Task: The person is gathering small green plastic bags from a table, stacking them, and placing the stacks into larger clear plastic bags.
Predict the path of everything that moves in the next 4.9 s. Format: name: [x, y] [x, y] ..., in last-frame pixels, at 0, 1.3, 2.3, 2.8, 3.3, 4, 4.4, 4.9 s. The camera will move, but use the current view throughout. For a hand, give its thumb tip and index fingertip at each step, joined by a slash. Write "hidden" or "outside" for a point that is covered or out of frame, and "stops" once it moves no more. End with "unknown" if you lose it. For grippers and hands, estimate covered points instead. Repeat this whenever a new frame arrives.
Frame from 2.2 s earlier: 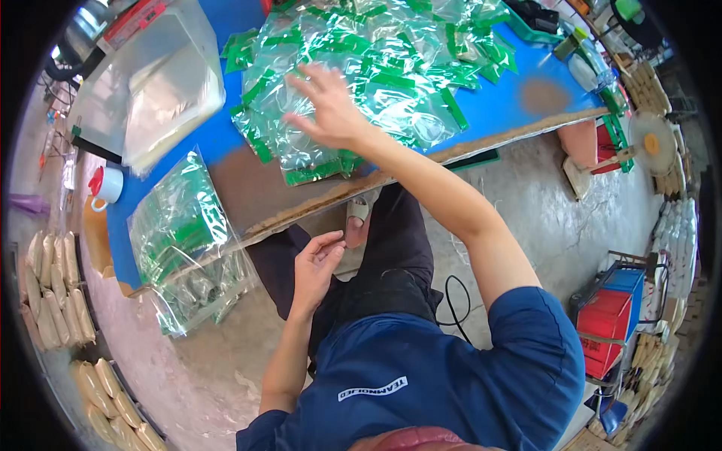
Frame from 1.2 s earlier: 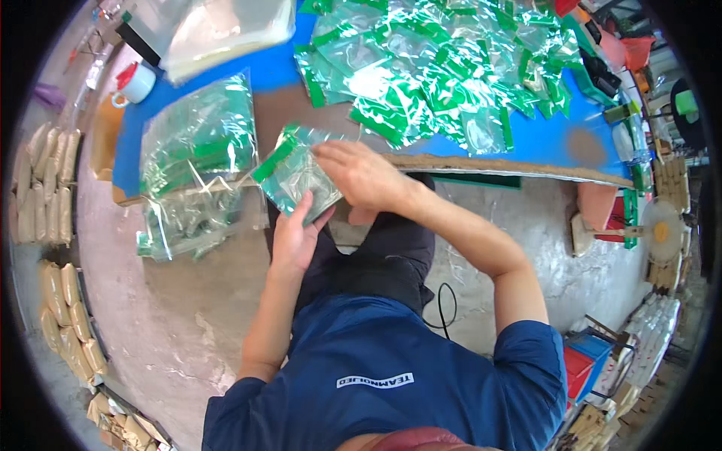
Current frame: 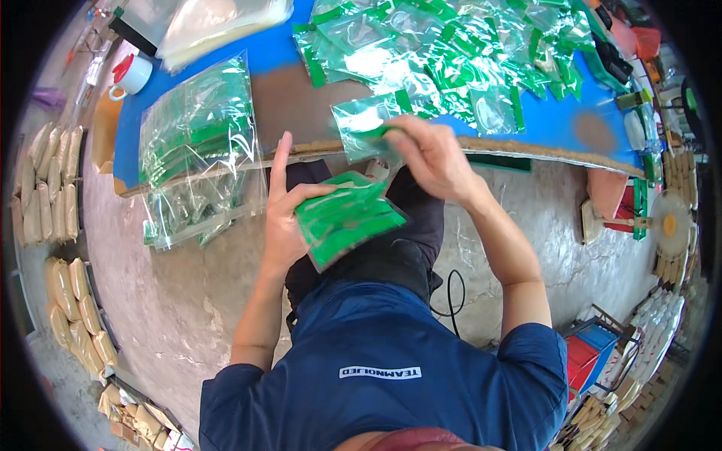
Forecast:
stack of small green plastic bags: [347, 218] [335, 160] [325, 163] [337, 166] [317, 174] [350, 173] [362, 150] [353, 152]
small green-topped plastic bag: hidden [495, 105] [407, 116] hidden hidden hidden hidden hidden
left hand: [335, 202]/[330, 181] [324, 181]/[334, 164] [328, 197]/[337, 171] [337, 195]/[333, 171] [317, 201]/[343, 170] [348, 196]/[361, 177] [358, 168]/[360, 154] [349, 172]/[356, 155]
right hand: [390, 136]/[381, 130] [371, 190]/[343, 181] [415, 141]/[424, 129] [402, 91]/[406, 93] [382, 140]/[379, 138] [397, 132]/[402, 110] [454, 100]/[455, 80] [448, 113]/[472, 96]

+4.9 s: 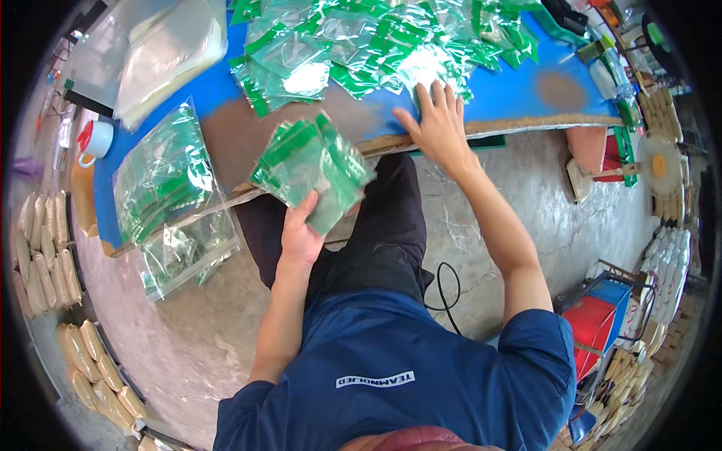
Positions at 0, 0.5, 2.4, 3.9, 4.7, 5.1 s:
stack of small green plastic bags: [312, 171] [296, 193] [273, 190] [261, 201] [263, 203] [276, 190]
left hand: [311, 192]/[317, 173] [296, 220]/[293, 197] [269, 219]/[266, 195] [271, 230]/[270, 201] [273, 239]/[268, 206] [282, 224]/[281, 196]
right hand: [400, 110]/[422, 86] [339, 167]/[349, 121] [371, 116]/[355, 119] [308, 163]/[294, 141] [307, 136]/[296, 105] [295, 99]/[289, 78]

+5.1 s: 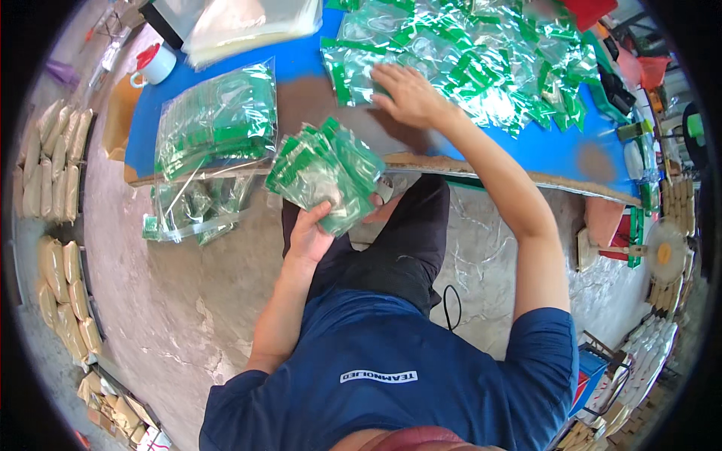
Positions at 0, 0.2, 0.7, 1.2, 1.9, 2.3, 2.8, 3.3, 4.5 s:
stack of small green plastic bags: [325, 175] [318, 177] [312, 179] [314, 182] [302, 173] [297, 182] [329, 166] [324, 173] [328, 166]
left hand: [323, 208]/[325, 182] [319, 209]/[326, 183] [315, 210]/[318, 180] [312, 215]/[315, 188] [303, 206]/[298, 180] [299, 223]/[296, 190] [313, 203]/[325, 179] [318, 209]/[328, 184] [323, 197]/[330, 174]
right hand: [372, 97]/[371, 76] [371, 145]/[365, 126] [369, 153]/[359, 131] [372, 137]/[366, 114] [365, 148]/[349, 127] [355, 157]/[354, 122] [424, 136]/[431, 126] [386, 158]/[378, 140] [396, 68]/[405, 62]

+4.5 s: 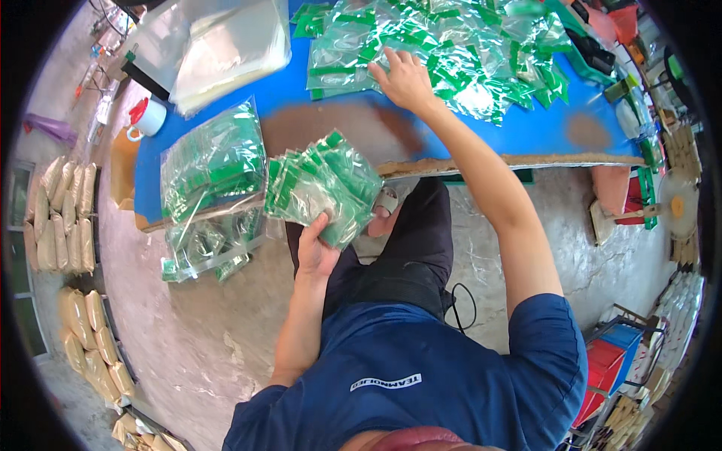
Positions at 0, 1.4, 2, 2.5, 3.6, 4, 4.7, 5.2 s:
stack of small green plastic bags: [323, 187] [301, 197] [299, 195] [299, 193] [329, 116] [337, 129] [332, 116] [352, 124]
small green-topped plastic bag: hidden [356, 126] [373, 129] [382, 128] hidden hidden hidden hidden
left hand: [322, 216]/[327, 194] [284, 228]/[294, 197] [282, 225]/[295, 197] [280, 224]/[291, 198] [338, 152]/[317, 106] [344, 158]/[293, 94] [348, 146]/[303, 91] [361, 162]/[330, 111]
right hand: [369, 83]/[378, 75] [377, 142]/[386, 121] [373, 168]/[378, 174] [393, 152]/[382, 129] [347, 159]/[372, 78] [351, 162]/[361, 86] [346, 158]/[353, 95] [360, 164]/[362, 105]

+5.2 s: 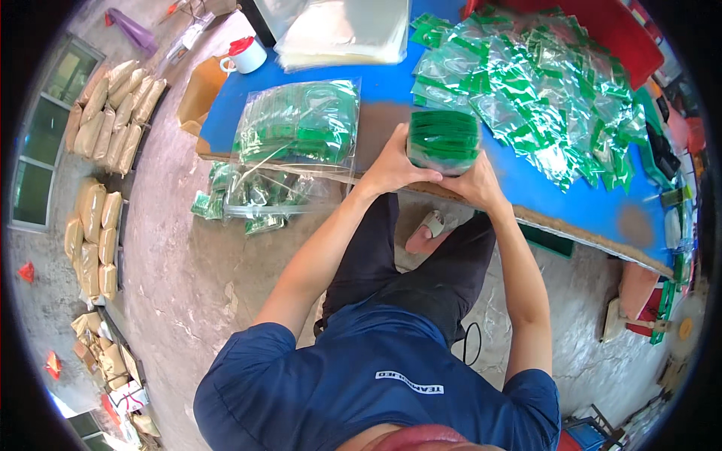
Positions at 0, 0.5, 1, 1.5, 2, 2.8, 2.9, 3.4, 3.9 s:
stack of small green plastic bags: [443, 141] [410, 173] [414, 236] [462, 141] [344, 207] [345, 124] [342, 126] [357, 132] [342, 124]
large clear bag of green packets: [298, 130] [298, 130] [298, 130] [298, 130] [316, 123] [333, 142] [330, 143] [347, 143] [353, 143]
left hand: [440, 178]/[427, 121] [399, 204]/[414, 165] [401, 222]/[398, 172] [268, 188]/[264, 152] [311, 150]/[309, 143] [382, 152]/[381, 149] [382, 152]/[380, 149] [329, 105]/[315, 88] [294, 124]/[306, 95]
right hand: [437, 180]/[457, 128] [460, 166]/[403, 195] [424, 249]/[436, 197] [452, 166]/[498, 134] [356, 200]/[360, 175] [357, 131]/[354, 129] [358, 137]/[348, 137] [351, 125]/[362, 125] [349, 116]/[384, 105]

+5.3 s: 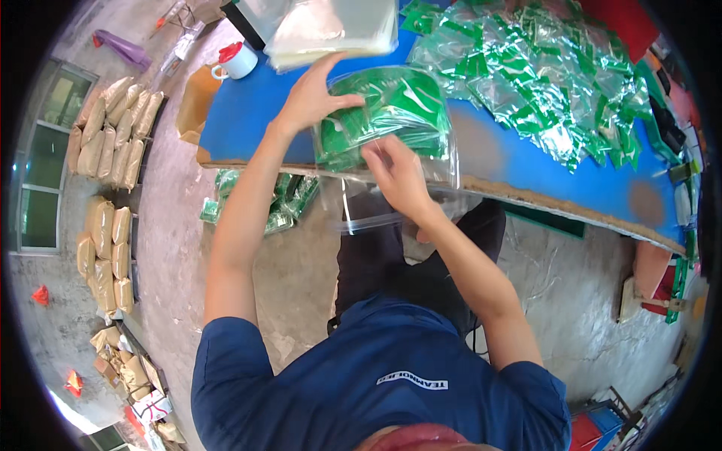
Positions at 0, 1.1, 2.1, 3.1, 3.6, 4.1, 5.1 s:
large clear bag of green packets: [384, 130] [382, 135] [361, 130] [362, 131] [378, 136] [374, 138] [363, 130]
left hand: [352, 101]/[337, 56] [350, 219]/[340, 216] [331, 223]/[323, 223] [361, 53]/[371, 60] [396, 89]/[401, 59] [334, 221]/[309, 202] [343, 234]/[332, 234]
right hand: [368, 157]/[372, 152] [352, 184]/[344, 174] [402, 110]/[395, 122] [411, 99]/[413, 111] [376, 157]/[378, 160] [341, 154]/[338, 150] [321, 160]/[315, 155]

